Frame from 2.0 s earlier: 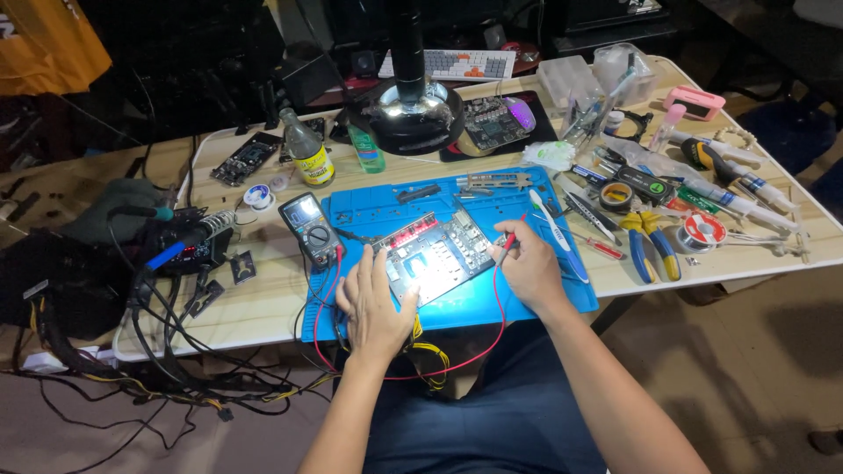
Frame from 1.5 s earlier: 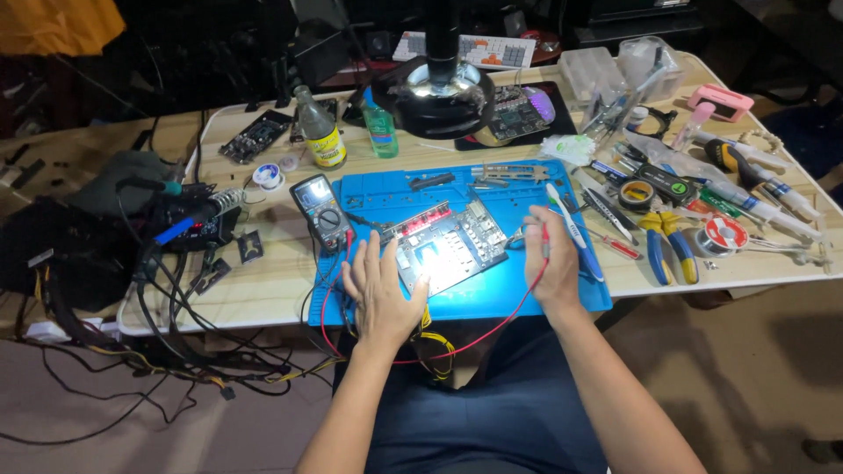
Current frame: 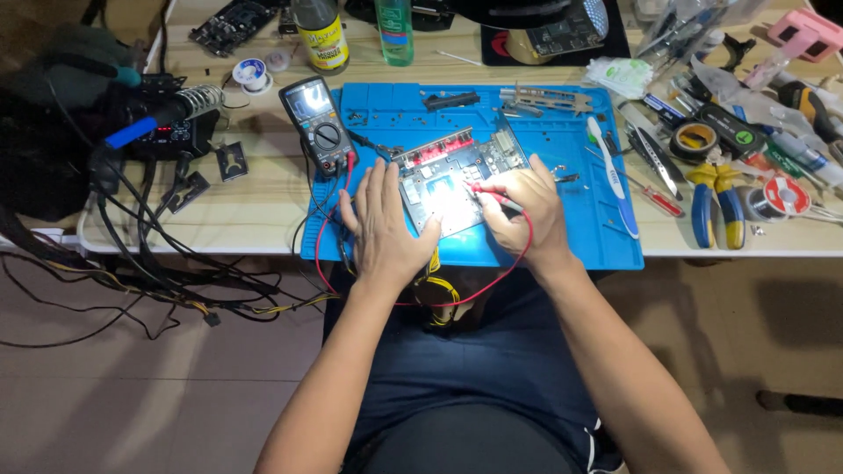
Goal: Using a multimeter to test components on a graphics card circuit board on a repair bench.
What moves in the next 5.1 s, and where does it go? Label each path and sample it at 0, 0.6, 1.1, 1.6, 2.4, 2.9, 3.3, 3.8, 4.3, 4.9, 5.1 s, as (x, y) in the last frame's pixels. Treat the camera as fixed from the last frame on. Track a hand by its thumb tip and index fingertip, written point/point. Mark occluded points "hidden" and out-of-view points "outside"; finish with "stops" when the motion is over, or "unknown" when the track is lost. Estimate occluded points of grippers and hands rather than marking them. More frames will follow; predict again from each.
left hand: (435, 223)/(394, 167) (436, 225)/(394, 168) (436, 223)/(395, 169) (436, 223)/(396, 169) (436, 224)/(396, 169) (435, 225)/(396, 169) (435, 224)/(396, 169) (436, 224)/(397, 169) (434, 225)/(395, 170) (362, 211)/(330, 170) (221, 245)/(204, 221)

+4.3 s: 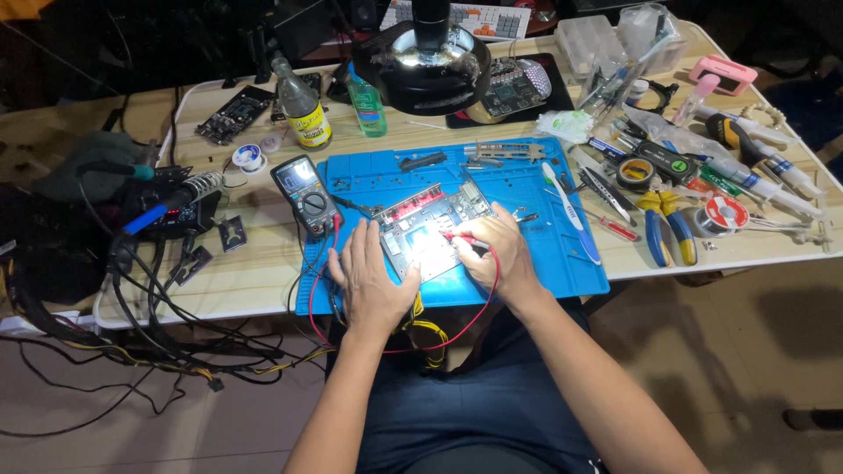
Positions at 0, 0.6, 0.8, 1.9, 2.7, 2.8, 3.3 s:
left hand: (414, 269)/(374, 224) (343, 263)/(313, 231) (220, 305)/(205, 286) (22, 332)/(41, 330) (91, 310)/(79, 328) (118, 325)/(108, 343) (126, 355)/(117, 372)
right hand: (453, 242)/(458, 239) (463, 238)/(457, 236) (463, 237)/(461, 238) (473, 244)/(473, 242) (463, 247)/(460, 240) stops

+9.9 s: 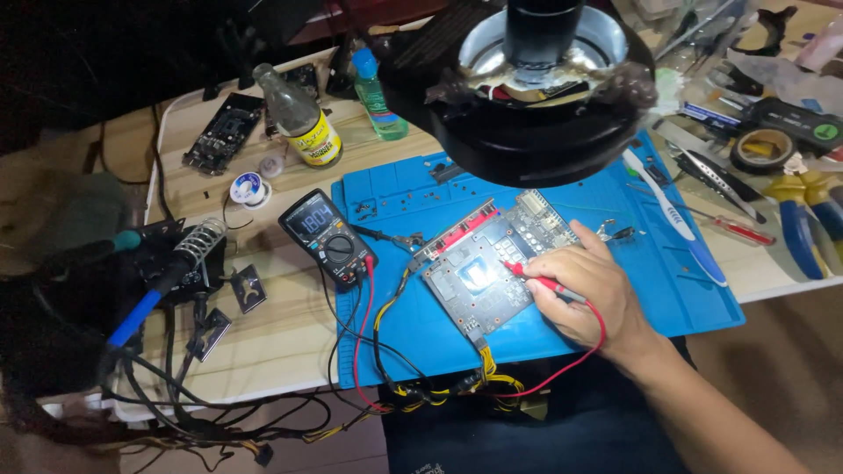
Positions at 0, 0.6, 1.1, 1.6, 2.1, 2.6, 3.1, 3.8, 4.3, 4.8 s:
graphics card circuit board: (495, 267) (495, 267) (495, 267) (495, 267) (495, 267) (493, 264) (486, 269) (481, 276) stops
red multimeter probe: (543, 280) (569, 257) (591, 231) (585, 228) (585, 237) (589, 241) (593, 243) (585, 241) (574, 244) (587, 246)
right hand: (528, 282)/(528, 278) (555, 262)/(550, 250) (582, 248)/(569, 233) (568, 259)/(564, 229) (573, 243)/(566, 225) (575, 248)/(565, 236) (576, 254)/(570, 239) (560, 255)/(563, 230) (553, 252)/(553, 236) (560, 258)/(563, 240)

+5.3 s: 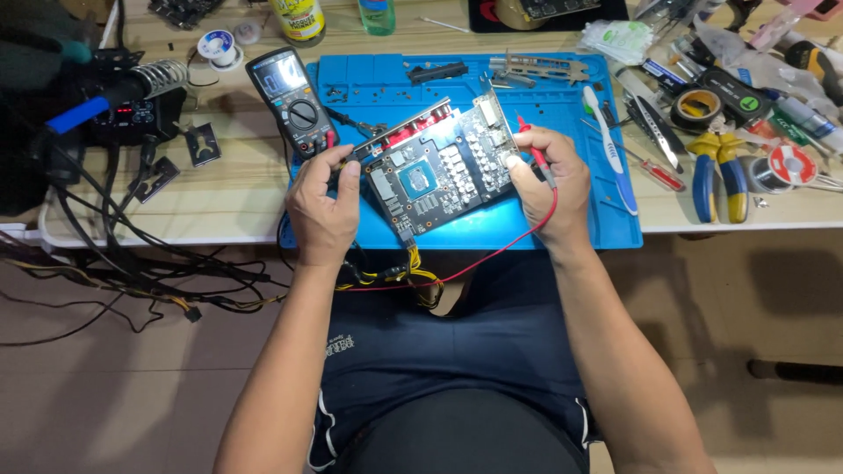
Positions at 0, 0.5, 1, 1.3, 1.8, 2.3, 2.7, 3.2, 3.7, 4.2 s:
graphics card circuit board: (437, 171) (436, 170) (437, 172) (437, 171) (433, 173) (434, 177) (434, 169) (431, 162) (428, 156) (425, 154)
red multimeter probe: (536, 150) (533, 151) (534, 151) (534, 151) (527, 152) (522, 168) (520, 157) (513, 157) (520, 139) (516, 139)
right hand: (509, 160)/(517, 141) (506, 159)/(512, 141) (508, 158)/(511, 143) (508, 156)/(515, 142) (504, 158)/(507, 139) (508, 172)/(505, 144) (510, 162)/(506, 140) (505, 165)/(501, 136) (503, 156)/(504, 126) (516, 160)/(505, 121)

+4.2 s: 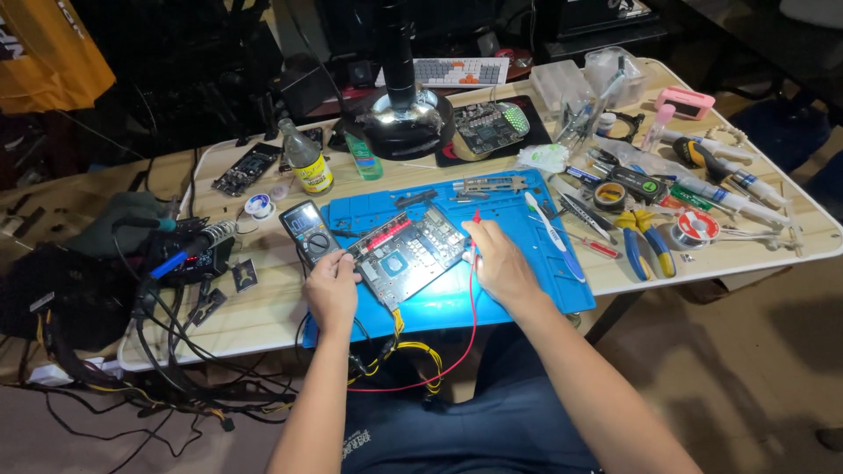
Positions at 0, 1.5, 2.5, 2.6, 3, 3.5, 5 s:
right hand: (478, 251)/(462, 225) (461, 256)/(468, 236) stops

